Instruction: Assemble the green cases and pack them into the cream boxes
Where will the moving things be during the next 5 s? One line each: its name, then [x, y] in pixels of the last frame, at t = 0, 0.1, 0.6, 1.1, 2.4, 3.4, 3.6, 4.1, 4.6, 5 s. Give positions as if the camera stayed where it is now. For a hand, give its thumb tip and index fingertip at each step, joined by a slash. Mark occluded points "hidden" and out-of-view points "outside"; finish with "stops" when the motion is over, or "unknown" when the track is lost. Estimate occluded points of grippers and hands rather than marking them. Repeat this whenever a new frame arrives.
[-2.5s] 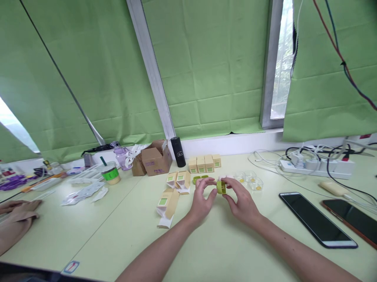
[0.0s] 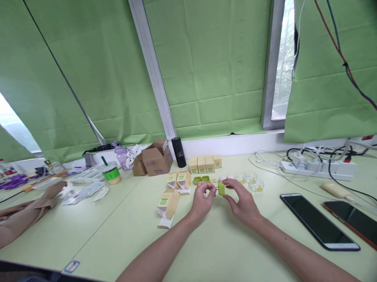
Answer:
left hand: [215, 188]/[216, 193] [215, 187]/[215, 193] [213, 186]/[213, 193] [210, 185]/[209, 181] [217, 195]/[218, 184] [217, 194]/[217, 183] [218, 194]/[217, 183] [220, 192]/[217, 183] [215, 193]/[214, 179] [217, 194]/[220, 184]
right hand: [227, 193]/[222, 183] [227, 193]/[222, 183] [227, 193]/[223, 182] [230, 191]/[224, 179] [228, 194]/[216, 188] [229, 194]/[217, 190] [228, 194]/[216, 188] [227, 194]/[220, 184] [227, 189]/[224, 184] [226, 192]/[222, 188]

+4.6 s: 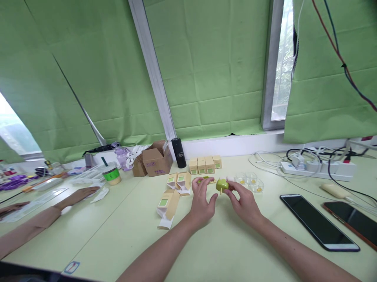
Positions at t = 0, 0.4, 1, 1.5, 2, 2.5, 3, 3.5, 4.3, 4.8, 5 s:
green case: [222, 185] [219, 190] [213, 183] [213, 184] [213, 184] [213, 184] [213, 184] [214, 185] [217, 187] [218, 189] [219, 190]
pale pink cylindrical insert: hidden hidden [231, 185] [231, 185] [231, 180] [229, 182] [229, 184] [229, 187] [224, 186] stops
right hand: [227, 190]/[224, 185] [226, 192]/[222, 188] [237, 186]/[230, 179] [237, 186]/[233, 184] [233, 178]/[232, 180] [232, 182]/[230, 181] [230, 187]/[230, 182] [227, 188]/[227, 183] [224, 186]/[221, 186] [224, 186]/[221, 190] [224, 187]/[222, 191]

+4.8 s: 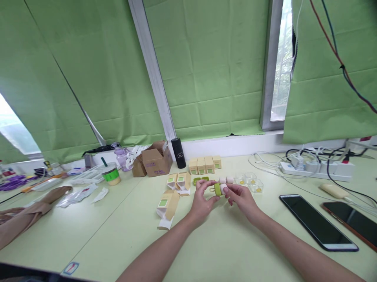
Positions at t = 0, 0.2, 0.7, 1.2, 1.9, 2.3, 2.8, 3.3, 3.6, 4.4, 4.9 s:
left hand: [218, 198]/[217, 183] [219, 198]/[217, 184] [220, 199]/[218, 185] [219, 196]/[219, 183] [220, 198]/[221, 181] [218, 194]/[215, 180] [222, 193]/[222, 184] [221, 191]/[221, 185] [222, 191]/[221, 184] [220, 189]/[218, 181] [223, 191]/[220, 182]
right hand: [223, 187]/[221, 191] [223, 187]/[221, 191] [223, 187]/[220, 193] [224, 187]/[220, 184] [222, 189]/[223, 189] [220, 192]/[220, 189] [223, 197]/[216, 189] stops

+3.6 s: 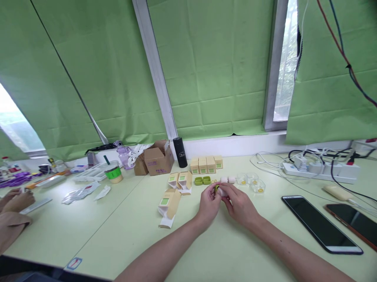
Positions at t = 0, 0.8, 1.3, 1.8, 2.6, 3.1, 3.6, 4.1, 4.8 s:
green case: [216, 190] [216, 188] [216, 190] [216, 190] [217, 189] [224, 187] [224, 191] [221, 191] [216, 186]
pale pink cylindrical insert: [220, 191] [220, 190] [220, 190] [219, 190] [221, 189] [227, 184] [228, 187] hidden hidden
clear plastic cover with yellow spot: [259, 187] [259, 187] [259, 187] [259, 187] [259, 187] [259, 187] [259, 187] [259, 187] [239, 192]
left hand: [224, 190]/[223, 183] [222, 189]/[220, 180] [226, 191]/[222, 181] [226, 191]/[223, 183] [225, 192]/[216, 177] [216, 187]/[213, 179] [215, 195]/[224, 186] [220, 195]/[222, 184] [217, 192]/[215, 180]
right hand: [225, 195]/[217, 187] [225, 195]/[218, 185] [226, 196]/[218, 186] [226, 195]/[218, 185] [226, 196]/[220, 184] [228, 186]/[228, 179] [228, 184]/[226, 185] [229, 186]/[228, 185] [256, 190]/[247, 187]

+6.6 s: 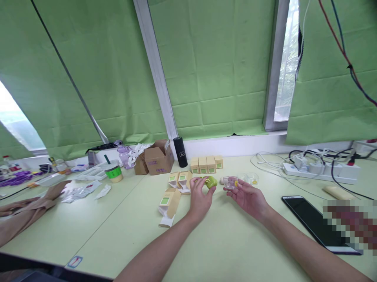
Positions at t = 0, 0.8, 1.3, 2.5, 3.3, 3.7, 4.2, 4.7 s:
green case: [211, 183] [211, 180] [215, 183] [219, 187] [220, 190] [221, 192] stops
clear plastic cover with yellow spot: [230, 183] [228, 188] [227, 189] [226, 191] [223, 197] [223, 198] stops
left hand: [213, 187]/[209, 177] [213, 181]/[212, 180] [216, 184]/[216, 183] [222, 190]/[219, 185] [223, 197]/[219, 188] stops
right hand: [236, 183]/[228, 180] [230, 192]/[229, 182] [227, 195]/[226, 182] [226, 197]/[226, 183] [224, 200]/[224, 188] [224, 200]/[224, 190] [225, 202]/[222, 191] [225, 201]/[222, 195]

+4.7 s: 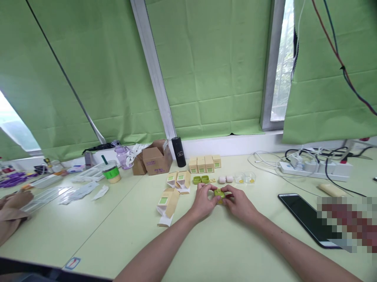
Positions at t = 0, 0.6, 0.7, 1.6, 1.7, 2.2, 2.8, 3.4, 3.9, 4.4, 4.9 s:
cream box with green label: [167, 204] [167, 204] [167, 204] [172, 199] [172, 199] [183, 181] [221, 176] [224, 176] [218, 192] [212, 193] [202, 172]
left hand: [220, 197]/[217, 190] [209, 188]/[211, 184] [204, 184]/[205, 181] [173, 198]/[168, 188] [170, 200]/[167, 189] [176, 190]/[177, 175] [214, 186]/[217, 180] [208, 189]/[206, 176] [207, 191]/[209, 179] [214, 195]/[206, 182] [207, 185]/[200, 174]
right hand: [223, 200]/[220, 194] [225, 203]/[220, 192] [226, 203]/[220, 192] [224, 200]/[221, 190] [224, 201]/[221, 191] [224, 194]/[223, 181] [220, 192]/[219, 185] [226, 185]/[228, 178] [229, 195]/[221, 180] [228, 192]/[225, 177] [229, 192]/[225, 179]

